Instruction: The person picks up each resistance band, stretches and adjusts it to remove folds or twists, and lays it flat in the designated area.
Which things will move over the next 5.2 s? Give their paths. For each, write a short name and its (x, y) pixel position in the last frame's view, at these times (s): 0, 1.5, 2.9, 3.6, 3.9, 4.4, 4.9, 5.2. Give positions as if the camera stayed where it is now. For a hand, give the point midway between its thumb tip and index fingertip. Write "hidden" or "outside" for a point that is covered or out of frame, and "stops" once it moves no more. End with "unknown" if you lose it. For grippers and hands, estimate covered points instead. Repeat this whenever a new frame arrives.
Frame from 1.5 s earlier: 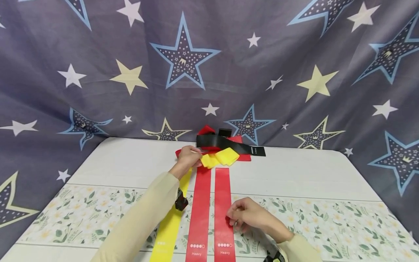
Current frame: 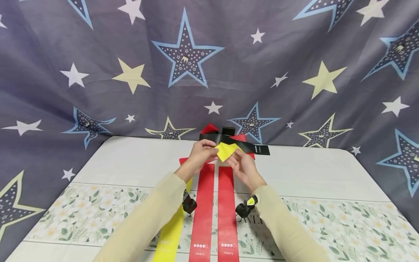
yellow resistance band: (226, 151) (238, 165) (242, 186) (241, 178) (239, 175) (232, 179) (230, 186) (230, 188)
left hand: (213, 147) (232, 176) (219, 220) (200, 203) (192, 192) (181, 176) (178, 165) (181, 161)
right hand: (229, 148) (239, 145) (254, 146) (268, 149) (271, 151) (273, 175) (270, 193) (268, 199)

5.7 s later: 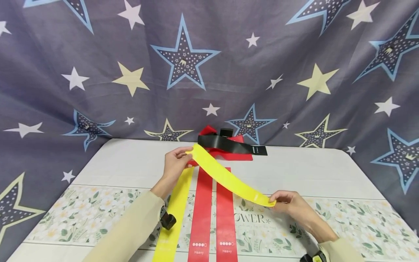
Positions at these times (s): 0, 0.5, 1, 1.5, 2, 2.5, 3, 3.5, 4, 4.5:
yellow resistance band: (228, 180) (232, 183) (243, 192) (248, 200) (248, 205) (247, 205) (244, 209) stops
left hand: (189, 152) (202, 144) (220, 145) (233, 155) (237, 165) (238, 166) (230, 160) (209, 157) (189, 156) (176, 160)
right hand: (264, 204) (257, 215) (258, 218) (255, 232) (253, 250) (251, 258) (257, 251) (250, 233) (243, 227) (241, 227)

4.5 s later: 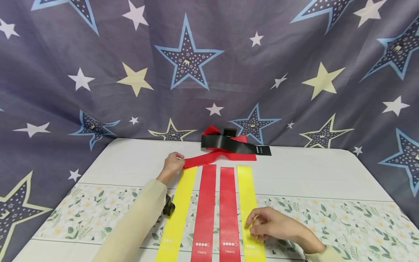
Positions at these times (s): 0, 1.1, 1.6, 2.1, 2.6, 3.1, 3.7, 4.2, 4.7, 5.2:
red resistance band: (218, 154) (217, 154) (218, 155) (228, 157) (235, 161) (240, 151) (243, 148) (243, 145) (235, 143) (240, 139)
left hand: (179, 160) (187, 156) (206, 155) (223, 160) (231, 160) (236, 151) (235, 146) (236, 144) (228, 150) (223, 159)
right hand: (244, 228) (227, 201) (223, 175) (222, 166) (233, 164) (240, 149) (241, 135) (238, 126) (238, 126) (251, 115)

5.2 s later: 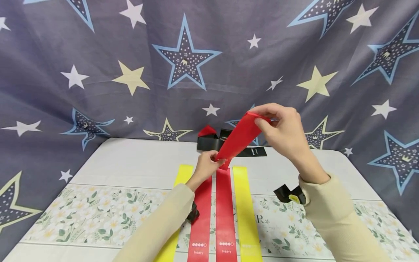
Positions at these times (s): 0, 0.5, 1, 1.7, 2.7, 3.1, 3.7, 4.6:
red resistance band: (238, 139) (244, 143) (243, 157) (260, 194) (264, 209) (263, 209) (261, 214) (261, 214)
black resistance band: (243, 151) (243, 151) (243, 151) (243, 151) (243, 151) (243, 151) (243, 151) (229, 149)
left hand: (219, 159) (211, 168) (219, 185) (257, 236) unknown
right hand: (249, 115) (268, 111) (269, 131) (264, 147) (251, 165) (251, 165) (263, 155) (256, 155)

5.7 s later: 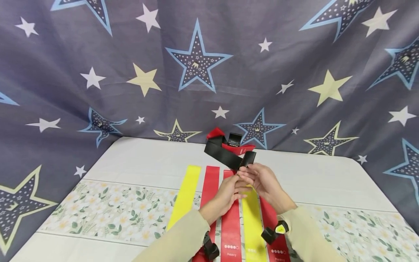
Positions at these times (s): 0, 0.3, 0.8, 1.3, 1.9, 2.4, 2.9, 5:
black resistance band: (229, 159) (229, 159) (228, 165) (230, 168) (236, 178) (241, 183) (246, 193) (291, 211)
left hand: (241, 175) (236, 171) (233, 177) (230, 175) (228, 169) (233, 162) (236, 161) (278, 172)
right hand: (243, 165) (238, 174) (241, 183) (239, 192) (239, 203) (240, 210) (245, 227) unknown

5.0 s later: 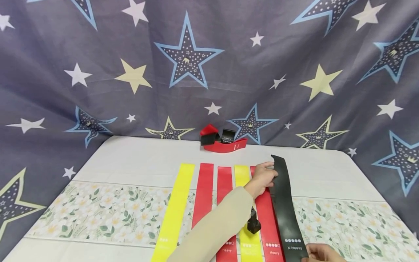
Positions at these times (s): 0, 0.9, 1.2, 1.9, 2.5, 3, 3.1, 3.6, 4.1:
left hand: (272, 168) (268, 171) (264, 169) (240, 160) (226, 159) (219, 158) stops

